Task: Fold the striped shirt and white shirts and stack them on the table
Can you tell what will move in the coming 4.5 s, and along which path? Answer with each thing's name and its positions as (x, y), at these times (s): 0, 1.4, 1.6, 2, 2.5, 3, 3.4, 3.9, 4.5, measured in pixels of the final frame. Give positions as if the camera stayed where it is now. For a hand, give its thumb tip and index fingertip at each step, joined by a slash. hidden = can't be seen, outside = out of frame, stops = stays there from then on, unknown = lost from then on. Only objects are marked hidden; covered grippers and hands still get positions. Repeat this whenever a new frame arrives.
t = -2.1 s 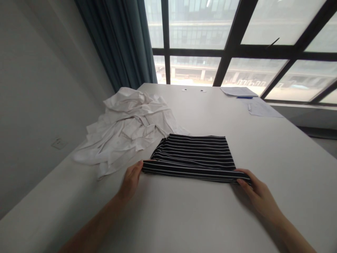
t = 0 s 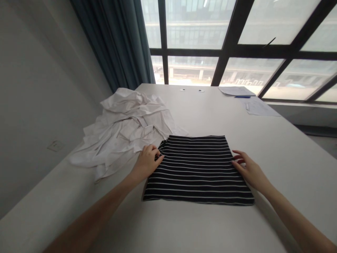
left hand: (162, 155)/(159, 158) (182, 143)/(184, 136) (193, 159)/(193, 145) (183, 155)/(184, 143) (178, 172)/(186, 167) (177, 185)/(187, 172) (173, 187)/(181, 172) (182, 210)/(188, 185) outside/(221, 223)
right hand: (232, 161)/(232, 152) (213, 143)/(211, 135) (202, 154)/(200, 143) (210, 152)/(209, 141) (211, 169)/(207, 154) (211, 186)/(206, 167) (230, 186)/(224, 171) (229, 187)/(215, 180) (209, 152)/(203, 148)

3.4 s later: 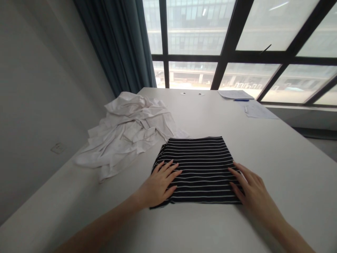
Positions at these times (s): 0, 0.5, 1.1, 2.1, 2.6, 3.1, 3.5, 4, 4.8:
black striped garment: (196, 169) (196, 169) (194, 174) (196, 185) (196, 183) (195, 183) (195, 183) (196, 182) (197, 184)
left hand: (176, 186)/(183, 172) (185, 208)/(190, 184) outside/(222, 221) (180, 162)/(182, 153) (174, 141)/(174, 138) (175, 138)/(175, 132) (175, 137)/(174, 136) (171, 136)/(173, 131) (187, 152)/(188, 142)
right hand: (230, 185)/(224, 171) (230, 186)/(216, 180) (209, 153)/(204, 149) (209, 167)/(205, 159) (211, 141)/(209, 140) (213, 141)/(213, 134) (213, 142)/(210, 133) (213, 139)/(212, 134) (199, 153)/(197, 143)

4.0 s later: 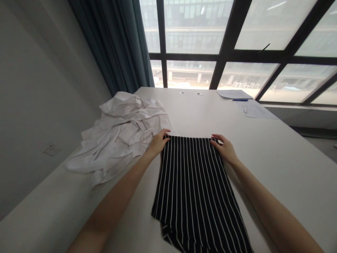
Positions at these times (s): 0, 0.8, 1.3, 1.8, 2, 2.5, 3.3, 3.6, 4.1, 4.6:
black striped garment: (194, 188) (196, 191) (249, 187) (256, 190) (265, 189) (299, 176) (311, 170) (310, 172) (299, 168) (299, 168)
left hand: (169, 138)/(171, 132) (185, 155)/(187, 144) (181, 152)/(183, 144) (180, 152)/(183, 145) unknown
right hand: (212, 141)/(211, 135) (197, 155)/(195, 145) (239, 155)/(233, 145) (230, 159)/(231, 150) (239, 158)/(238, 149) (272, 155)/(270, 147) (262, 150)/(259, 143) (259, 151)/(258, 144) (211, 149)/(208, 143) (207, 152)/(204, 146)

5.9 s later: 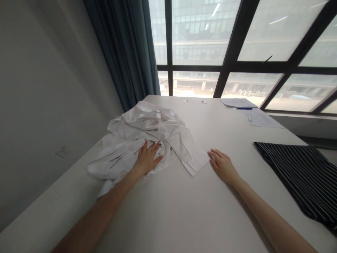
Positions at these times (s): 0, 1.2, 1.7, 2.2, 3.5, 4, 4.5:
white shirt: (156, 133) (161, 136) (163, 134) (173, 135) (179, 142) (179, 144) (175, 148)
white shirt: (119, 157) (122, 153) (117, 143) stops
left hand: (161, 156)/(158, 143) (134, 135)/(137, 135) (151, 117)/(154, 114) (195, 145)/(200, 148) (136, 121)/(136, 118) (134, 129)/(138, 127) (130, 129)/(133, 130)
right hand: (211, 159)/(208, 153) (212, 159)/(208, 153) (212, 159)/(208, 152) (220, 142)/(217, 133) (244, 137)/(245, 139) (251, 141)/(250, 136) (211, 156)/(203, 153)

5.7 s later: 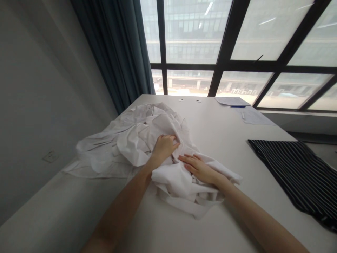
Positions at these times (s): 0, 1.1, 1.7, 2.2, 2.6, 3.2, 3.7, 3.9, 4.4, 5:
white shirt: (174, 162) (177, 168) (178, 170) (179, 172) (180, 171) (181, 169) (181, 167) (181, 168) (182, 173) (182, 173)
left hand: (179, 143)/(176, 141) (178, 146)/(170, 143) (172, 133)/(171, 134) (172, 148)/(170, 134) (174, 142)/(174, 135) (176, 130)/(173, 132) (168, 122)/(167, 127) (166, 119)/(165, 127) (192, 153)/(181, 128) (183, 142)/(182, 132)
right hand: (184, 165)/(177, 159) (199, 145)/(197, 141) (197, 146)/(193, 144) (198, 148)/(199, 143) (200, 150)/(198, 144) (209, 140)/(211, 138) (206, 139)/(202, 136) (208, 140)/(207, 137) (207, 140)/(209, 143) (205, 139)/(205, 139)

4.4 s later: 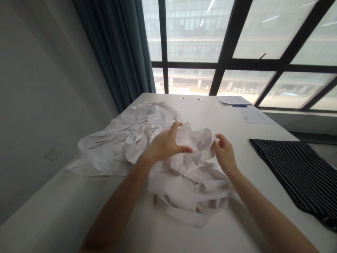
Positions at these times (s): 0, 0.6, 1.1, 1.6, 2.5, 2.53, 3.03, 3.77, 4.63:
white shirt: (184, 171) (184, 172) (181, 168) (185, 162) (185, 160) (186, 158) (196, 153) (202, 164) (214, 165)
left hand: (194, 152)/(183, 126) (185, 141)/(184, 130) (168, 121)/(172, 117) (162, 115)/(162, 112) (152, 118)/(153, 117) (151, 118)/(152, 117) (157, 120)/(157, 119) (200, 158)/(206, 145) (165, 140)/(163, 135)
right hand: (210, 139)/(211, 142) (207, 138)/(208, 138) (197, 155)/(203, 162) (210, 147)/(221, 153) (213, 161)/(209, 161) (214, 158)/(210, 158) (243, 139)/(241, 139) (241, 137)/(237, 137) (278, 159)/(272, 151)

